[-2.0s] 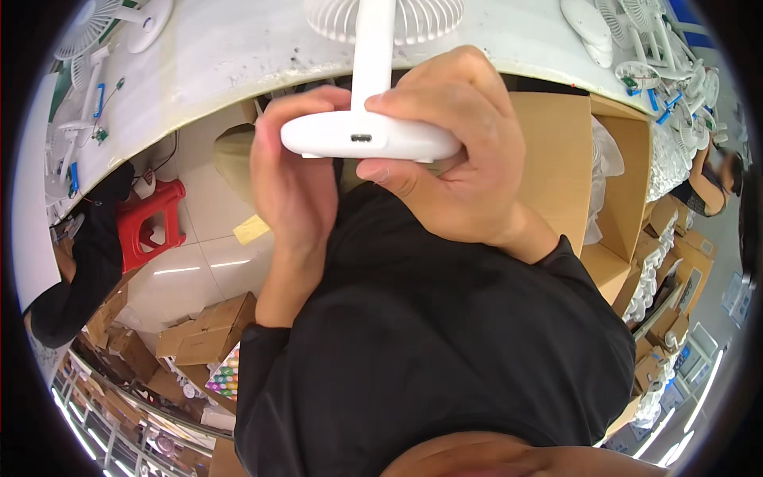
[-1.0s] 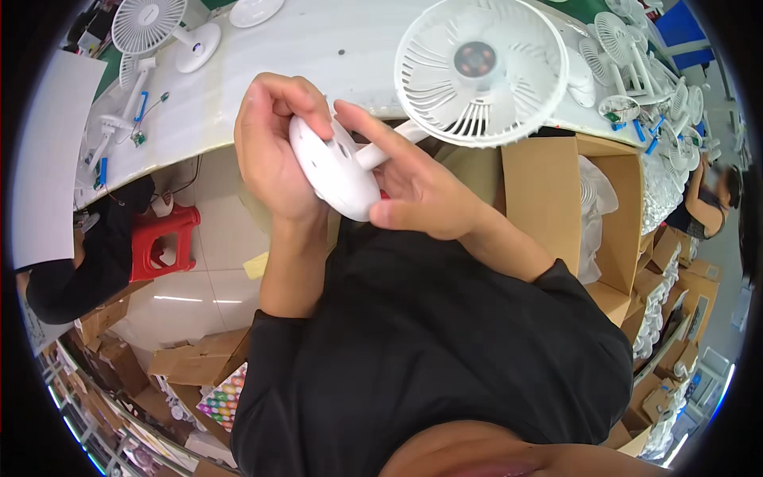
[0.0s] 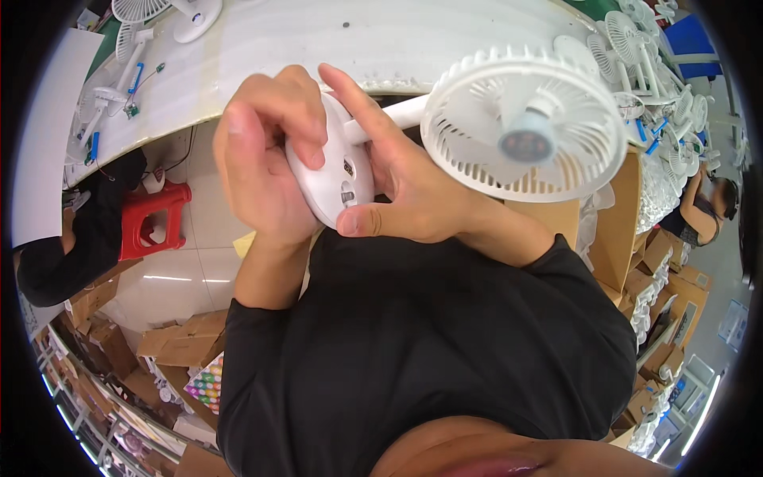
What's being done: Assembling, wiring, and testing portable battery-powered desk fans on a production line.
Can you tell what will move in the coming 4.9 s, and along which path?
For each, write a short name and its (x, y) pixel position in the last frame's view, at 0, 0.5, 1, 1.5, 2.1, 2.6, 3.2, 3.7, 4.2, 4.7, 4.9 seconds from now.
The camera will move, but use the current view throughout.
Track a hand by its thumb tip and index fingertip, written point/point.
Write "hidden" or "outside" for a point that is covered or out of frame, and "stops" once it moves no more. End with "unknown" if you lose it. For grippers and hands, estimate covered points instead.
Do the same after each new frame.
white desk fan: (435, 125) (508, 124) (487, 65) outside outside outside stops
left hand: (226, 108)/(320, 126) (278, 117)/(341, 147) (305, 65)/(334, 88) (287, 29)/(292, 33) (295, 48)/(298, 49) (292, 57)/(294, 59) (288, 65)/(289, 66) (283, 73)/(281, 76) (285, 71)/(286, 72) stops
right hand: (343, 238)/(329, 84) (340, 229)/(345, 73) (345, 167)/(336, 57) (401, 34)/(398, 4) outside outside outside outside outside outside outside

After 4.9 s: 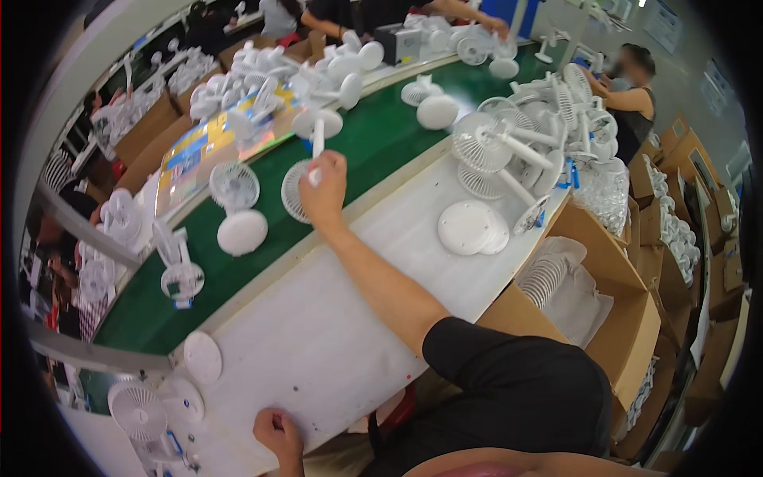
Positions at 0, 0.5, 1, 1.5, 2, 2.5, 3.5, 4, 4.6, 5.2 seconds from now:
white desk fan: (310, 167) (303, 157) (245, 171) (288, 451) outside outside outside outside outside outside
left hand: (284, 418)/(284, 418) (286, 420)/(286, 421) (284, 415)/(284, 416) outside/(289, 465) outside outside outside outside outside outside
right hand: (307, 176)/(311, 165) (317, 151)/(324, 147) (288, 149)/(288, 144) (305, 413)/(301, 432) outside (261, 415)/(256, 415) outside outside outside outside

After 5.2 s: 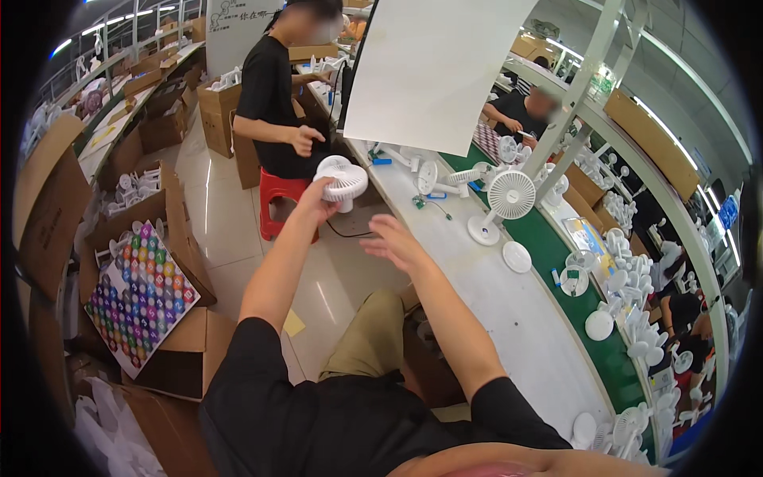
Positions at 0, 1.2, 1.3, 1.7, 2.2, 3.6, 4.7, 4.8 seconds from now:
white desk fan: (608, 318) (608, 318) (608, 318) (608, 318) (608, 318) (608, 318) (623, 342) (621, 350)
white desk fan: (341, 180) (358, 122) (358, 122) (358, 122) (358, 122) hidden hidden hidden
left hand: (332, 180)/(334, 179) (412, 297)/(419, 296) (441, 269)/(450, 268) (517, 372)/(523, 372) (582, 292)/(589, 290) (508, 307)/(503, 304) stops
right hand: (376, 226)/(371, 223) (536, 355)/(536, 347) (535, 356)/(535, 347) (537, 358)/(538, 349) (542, 356)/(541, 348) (635, 330)/(637, 329) (619, 322)/(626, 325) (604, 310)/(609, 310)

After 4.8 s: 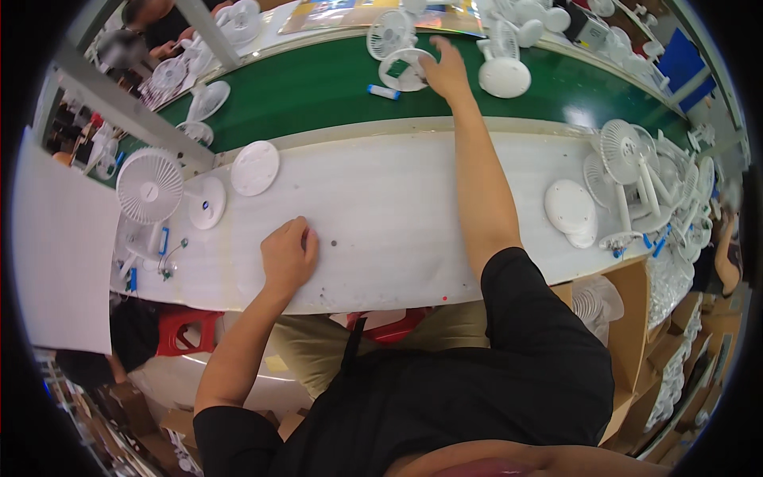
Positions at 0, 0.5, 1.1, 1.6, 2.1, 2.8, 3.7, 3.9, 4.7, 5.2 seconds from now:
white desk fan with circuit board: (399, 56) (417, 45) (426, 200) (429, 202) (433, 229) (377, 263) (347, 274) (352, 251) (363, 252) (345, 248)
blue cylindrical battery: (383, 92) (397, 87) (402, 299) (396, 293) (409, 294) (413, 323) (388, 329) (400, 302) (371, 273) (343, 256)
left hand: (310, 235)/(306, 239) (314, 226)/(308, 227) (362, 294)/(328, 271) (385, 257)/(372, 235) (401, 257)/(387, 256) (347, 329)/(343, 317) (302, 326)/(302, 321) (306, 322)/(307, 315) (322, 332)/(321, 325) (317, 320)/(306, 316)
right hand: (433, 51)/(441, 41) (419, 40)/(421, 40) (396, 185)/(401, 187) (387, 243)/(378, 227) (411, 245)/(406, 236) (378, 305)/(373, 289) (324, 316)/(313, 311) (380, 304)/(380, 297) (396, 334)/(399, 317) (369, 310)/(365, 302)

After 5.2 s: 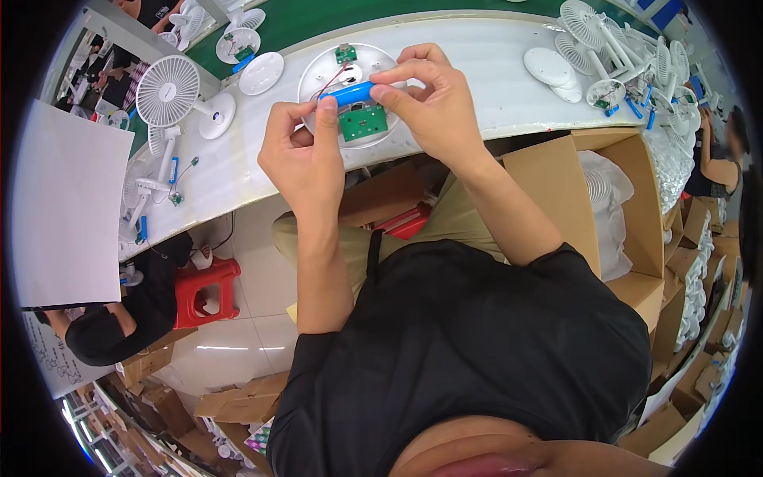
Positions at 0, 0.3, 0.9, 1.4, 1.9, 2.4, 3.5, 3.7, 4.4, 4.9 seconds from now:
white desk fan with circuit board: (351, 93) (349, 98) (358, 99) (310, 139) (274, 156) (324, 107) (367, 124) (367, 131) (375, 146) (363, 143)
blue cylindrical battery: (349, 94) (353, 98) (362, 104) (298, 154) (262, 167) (312, 111) hidden hidden hidden hidden
round white base cover: (261, 73) (261, 73) (261, 73) (261, 73) (284, 60) (475, 91) (380, 147) (380, 155) (386, 182) (350, 184)
left hand: (332, 102)/(321, 112) (325, 102)/(315, 114) (336, 122)/(326, 121) (277, 175)/(268, 166) (245, 189)/(224, 178) (292, 138)/(262, 118) (337, 186)/(317, 158) (344, 193)/(322, 165) (350, 200)/(334, 170) (283, 154)/(318, 154)
right hand: (378, 95)/(373, 84) (379, 105)/(369, 89) (394, 114)/(380, 88) (368, 69)/(356, 58) (305, 65)/(301, 62) (488, 94)/(492, 70) (397, 154)/(399, 100) (398, 162)/(402, 109) (400, 188)/(398, 132) (368, 196)/(359, 162)

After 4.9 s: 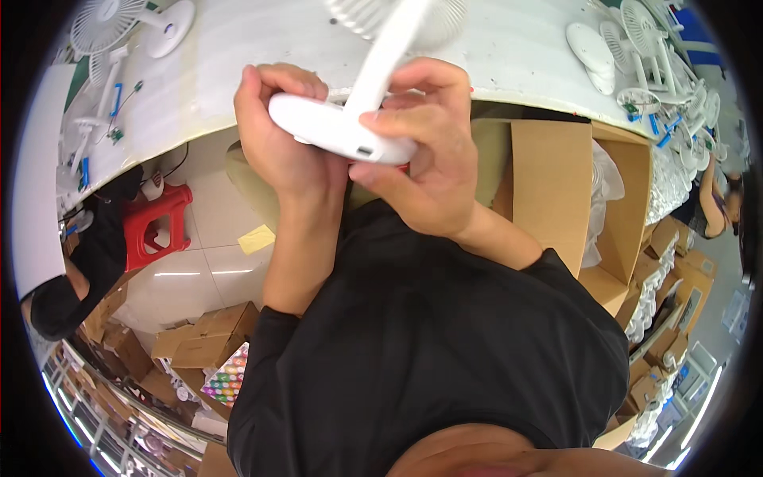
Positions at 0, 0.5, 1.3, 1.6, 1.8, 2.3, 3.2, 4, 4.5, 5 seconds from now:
white desk fan with circuit board: (370, 78) (411, 135) (413, 139) (429, 146) (420, 143) (434, 158) (434, 225) (416, 26) outside outside
round white base cover: (337, 137) (342, 233) (321, 245) (322, 254) (291, 234) (308, 240) (307, 276) (355, 100) outside outside
left hand: (238, 81)/(293, 84) (252, 250)/(334, 181) (212, 228)/(308, 214) (229, 250)/(330, 231) (179, 179)/(279, 187) (220, 193)/(319, 208) (197, 333)/(255, 217) (257, 52)/(283, 45) (321, 53)/(321, 55) (324, 57)/(324, 58)
right hand: (366, 165)/(362, 111) (367, 231)/(323, 130) (347, 273)/(299, 144) (354, 283)/(309, 142) (341, 288)/(295, 127) (355, 301)/(306, 136) (353, 315)/(350, 213) (369, 128)/(345, 60) outside outside

